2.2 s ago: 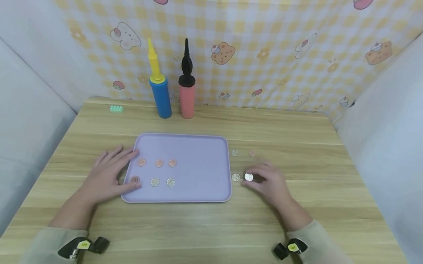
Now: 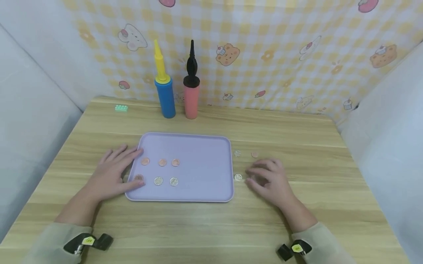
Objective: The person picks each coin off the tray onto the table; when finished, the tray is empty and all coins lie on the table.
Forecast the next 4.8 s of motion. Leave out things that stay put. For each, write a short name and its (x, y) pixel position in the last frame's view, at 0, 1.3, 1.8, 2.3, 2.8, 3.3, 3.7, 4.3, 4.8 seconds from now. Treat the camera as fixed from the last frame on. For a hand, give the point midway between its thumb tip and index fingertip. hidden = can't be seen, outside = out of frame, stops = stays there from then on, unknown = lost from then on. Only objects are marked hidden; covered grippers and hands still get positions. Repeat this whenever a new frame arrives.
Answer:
silver coin: (174, 182) (174, 182) (174, 182) (173, 181) (175, 183) (178, 183) (179, 182) (178, 182) (180, 176)
right hand: (245, 177) (189, 181) (170, 181) (168, 183) (169, 184) (172, 186) (174, 183) (172, 186) (172, 178)

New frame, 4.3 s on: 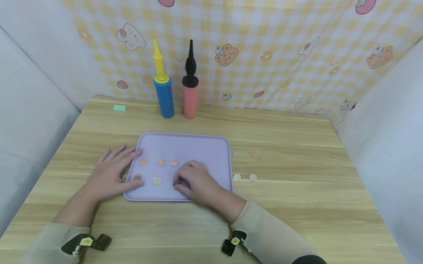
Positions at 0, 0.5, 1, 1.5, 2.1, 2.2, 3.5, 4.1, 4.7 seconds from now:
silver coin: (177, 183) (179, 176) (177, 183) (186, 179) (204, 178) (212, 176) (276, 155) (273, 154) hidden
right hand: (171, 186) (171, 179) (170, 187) (178, 184) (196, 182) (205, 180) (271, 156) (270, 155) (269, 153)

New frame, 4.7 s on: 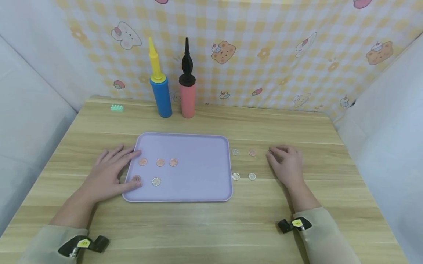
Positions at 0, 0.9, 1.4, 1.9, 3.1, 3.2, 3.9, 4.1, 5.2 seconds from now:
copper coin: (174, 163) (174, 163) (174, 163) (174, 163) hidden hidden (170, 173) (170, 173) (214, 171)
right hand: (268, 152) (236, 149) (202, 154) (183, 162) (165, 175) (164, 176) (163, 172) (164, 174) (207, 174)

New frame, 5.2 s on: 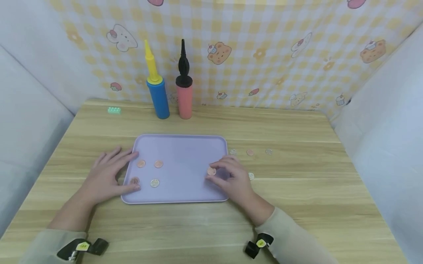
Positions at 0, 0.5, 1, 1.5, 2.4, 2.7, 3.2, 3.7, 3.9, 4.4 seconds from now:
copper coin: (211, 171) (234, 173) (260, 173) (271, 176) stops
right hand: (206, 174) (229, 176) (255, 176) (267, 179) (269, 178) (265, 174) (220, 180) (185, 185) (176, 184) (151, 182)

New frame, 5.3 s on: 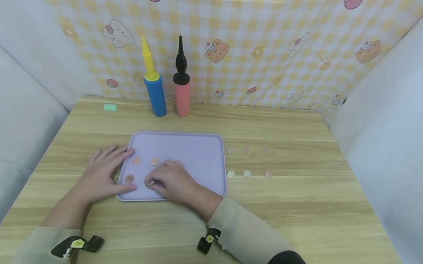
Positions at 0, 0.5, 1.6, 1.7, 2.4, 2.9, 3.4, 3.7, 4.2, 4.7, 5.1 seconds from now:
silver coin: (150, 183) (151, 180) (166, 178) (170, 177) (208, 168) (248, 156) (279, 148) (284, 149) stops
right hand: (144, 186) (145, 183) (159, 181) (164, 180) (204, 169) (244, 159) (275, 150) (281, 150) stops

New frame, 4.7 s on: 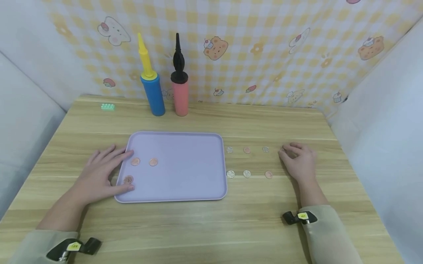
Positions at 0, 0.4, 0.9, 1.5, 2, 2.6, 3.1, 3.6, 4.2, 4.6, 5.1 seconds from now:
copper coin: (153, 162) (153, 162) (153, 162) (153, 162) (153, 162) (152, 165) (151, 168) (152, 170) (150, 174) (146, 176) (150, 169)
right hand: (281, 150) (281, 149) (270, 146) (222, 152) (183, 167) (144, 170) (145, 167) (146, 171) (141, 178) (139, 178) (142, 169)

